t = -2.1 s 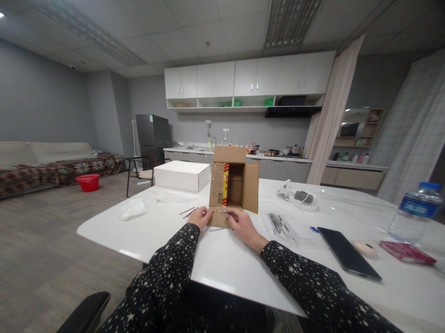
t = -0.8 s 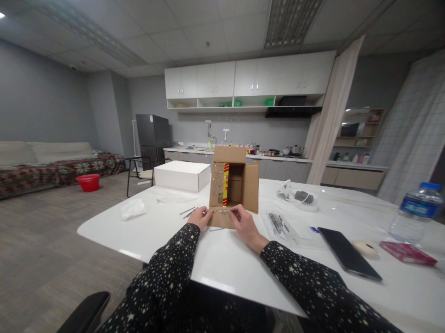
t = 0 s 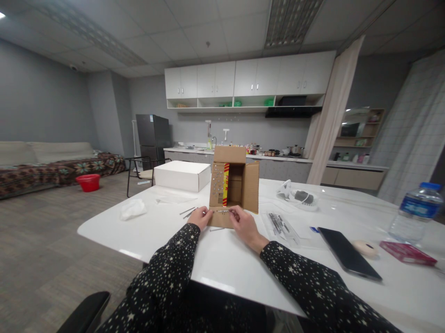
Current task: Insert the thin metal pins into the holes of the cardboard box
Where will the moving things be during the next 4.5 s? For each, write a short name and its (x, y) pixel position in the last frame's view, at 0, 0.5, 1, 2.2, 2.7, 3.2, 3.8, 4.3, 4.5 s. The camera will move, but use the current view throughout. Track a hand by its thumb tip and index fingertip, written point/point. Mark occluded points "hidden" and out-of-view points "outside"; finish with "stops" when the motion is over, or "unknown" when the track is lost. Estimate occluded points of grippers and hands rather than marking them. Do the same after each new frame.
thin metal pin: (216, 229) (216, 229) (216, 229) (216, 229) (216, 229) (217, 230) (221, 236) (223, 242) (223, 241)
right hand: (232, 214)/(229, 212) (232, 213)/(230, 212) (233, 215)/(230, 212) (233, 216)/(232, 213) (223, 230)/(221, 230) (223, 233)/(217, 231) (226, 236)/(221, 237) (223, 236)/(224, 239) (224, 236)/(225, 240)

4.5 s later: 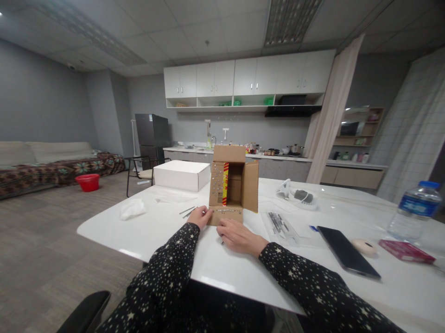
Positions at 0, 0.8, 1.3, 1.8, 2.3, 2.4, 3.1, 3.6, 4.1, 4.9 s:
thin metal pin: (223, 240) (222, 228) (235, 212) (238, 208) (237, 209) (237, 209) (234, 210) stops
right hand: (223, 236)/(224, 239) (227, 231)/(224, 230) (233, 215)/(234, 215) (238, 208)/(237, 208) stops

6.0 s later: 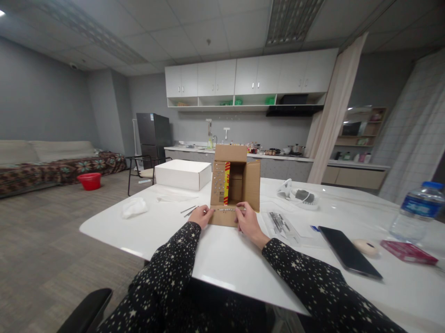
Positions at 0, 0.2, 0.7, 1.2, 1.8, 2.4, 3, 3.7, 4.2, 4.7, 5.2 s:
right hand: (237, 209)/(237, 208) (237, 209)/(237, 208) (238, 210)/(239, 211) (239, 211)/(239, 211) (231, 223)/(228, 221) (228, 227)/(225, 227) stops

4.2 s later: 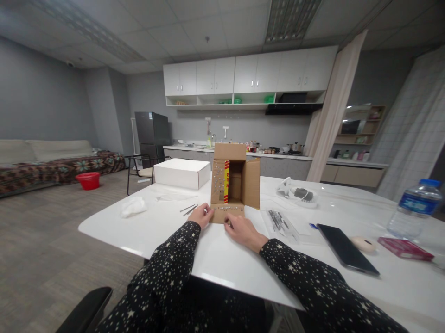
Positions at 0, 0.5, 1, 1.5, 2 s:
left hand: (213, 211)/(208, 215) (212, 213)/(210, 213) (213, 216)/(211, 216) (218, 215)/(219, 215) (226, 209)/(231, 205)

